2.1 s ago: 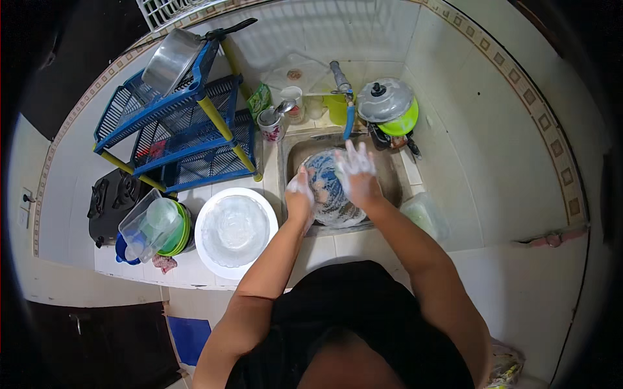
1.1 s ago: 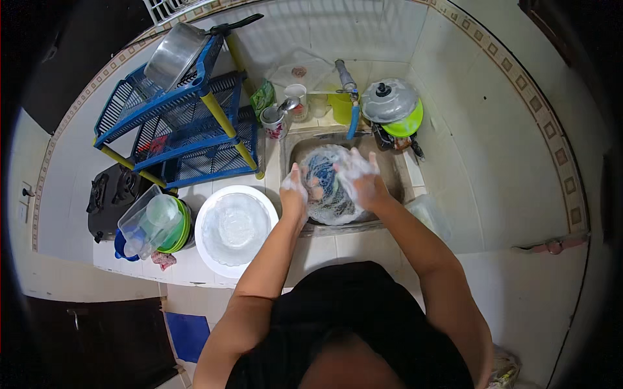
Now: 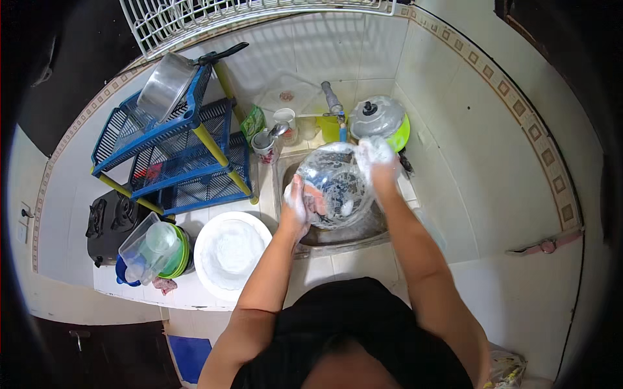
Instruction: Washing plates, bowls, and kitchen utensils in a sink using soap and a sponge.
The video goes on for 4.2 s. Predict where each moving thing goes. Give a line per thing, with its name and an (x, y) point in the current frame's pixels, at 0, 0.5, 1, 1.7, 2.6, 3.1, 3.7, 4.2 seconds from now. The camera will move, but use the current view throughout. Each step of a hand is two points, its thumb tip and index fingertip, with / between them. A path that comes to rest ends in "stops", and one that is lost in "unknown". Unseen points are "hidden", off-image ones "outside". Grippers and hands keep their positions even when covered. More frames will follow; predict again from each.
clear glass plate: (336, 185) (324, 191) (321, 194) (320, 201) (313, 211) (322, 206) (325, 219) (319, 205)
soapy green sponge: (371, 155) (343, 164) (333, 169) (312, 170) (300, 190) (339, 180) (316, 184) (347, 208)
left hand: (291, 178)/(315, 185) (290, 180)/(308, 191) (285, 183)/(307, 195) (293, 183)/(306, 190) (281, 183)/(304, 181) (292, 182)/(304, 192) (294, 184)/(313, 194) (278, 187)/(294, 196)
right hand: (358, 149)/(360, 146) (335, 169)/(332, 161) (323, 169)/(324, 165) (313, 172)/(307, 164) (295, 195)/(295, 192) (331, 181)/(329, 174) (309, 181)/(311, 180) (336, 205)/(335, 196)

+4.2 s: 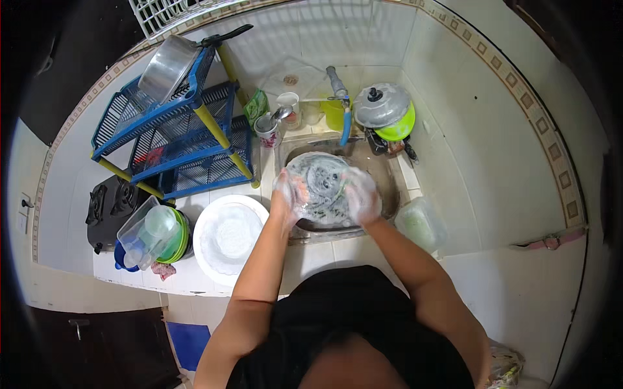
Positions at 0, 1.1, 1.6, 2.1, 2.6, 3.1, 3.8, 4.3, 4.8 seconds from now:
clear glass plate: (323, 189) (330, 180) (339, 200) (331, 198) (316, 198) (239, 224) (238, 234) stops
soapy green sponge: (352, 193) (364, 158) (356, 189) (348, 190) (321, 226) (381, 208) (392, 209) (393, 210) (432, 223)
left hand: (282, 169)/(298, 178) (289, 163)/(307, 169) (315, 177)/(325, 176) (303, 176)/(314, 173) (282, 180)/(296, 176) (202, 217)/(211, 211) (206, 239)/(195, 239) (305, 177)/(303, 176) (302, 185)/(295, 180)
right hand: (342, 189)/(341, 180) (351, 171)/(350, 158) (348, 205)/(344, 187) (343, 201)/(335, 184) (321, 238)/(310, 225) (371, 211)/(366, 207) (381, 213)/(381, 203) (385, 213)/(382, 204) (423, 225)/(428, 214)

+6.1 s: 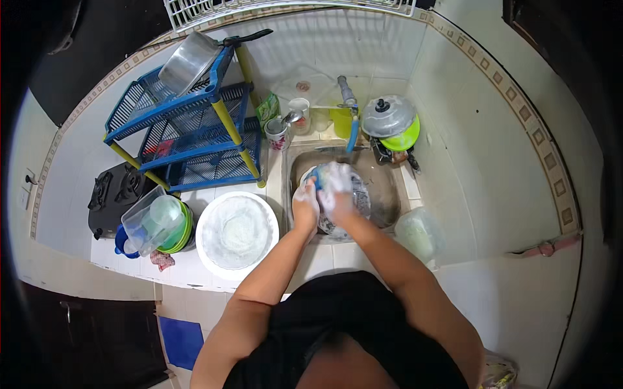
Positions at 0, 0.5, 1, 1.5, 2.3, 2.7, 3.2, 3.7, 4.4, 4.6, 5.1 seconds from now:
clear glass plate: (334, 201) (340, 197) (338, 196) (333, 197) (334, 200) (344, 209) (331, 192) (339, 198) (328, 198) stops
soapy green sponge: (334, 179) (332, 188) (333, 200) (327, 207) (324, 223) (329, 179) (340, 207) (317, 201) (319, 214) (350, 184) (315, 218)
left hand: (309, 182)/(315, 178) (311, 175)/(321, 176) (307, 173)/(316, 173) (305, 175)/(313, 175) (304, 183)/(313, 185) (323, 179)/(327, 180) (302, 177)/(310, 178) (304, 177)/(319, 179) (300, 179)/(311, 182) (303, 178)/(314, 184) (294, 173)/(311, 182)
right hand: (329, 192)/(330, 178) (324, 201)/(321, 189) (327, 204)/(326, 196) (325, 209)/(324, 200) (321, 235)/(313, 224) (328, 193)/(320, 178) (334, 210)/(332, 194) (309, 210)/(307, 191) (322, 222)/(313, 208) (344, 197)/(339, 180) (326, 237)/(315, 217)

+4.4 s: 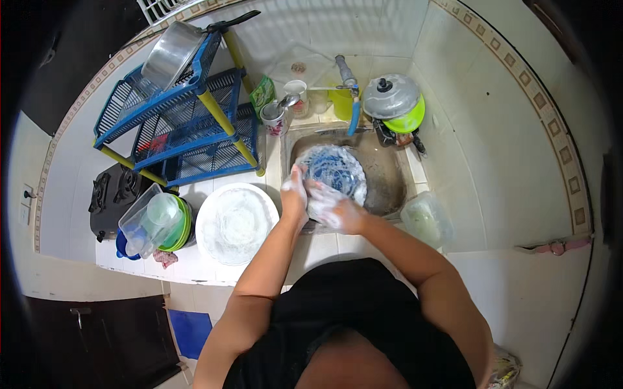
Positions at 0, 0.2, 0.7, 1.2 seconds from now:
clear glass plate: (330, 185) (334, 187) (332, 189) (348, 166)
soapy green sponge: (321, 202) (352, 169) (317, 207) (396, 152)
right hand: (324, 211)/(314, 196) (346, 183)/(341, 165) (329, 225)/(316, 206) (376, 153)/(375, 151)

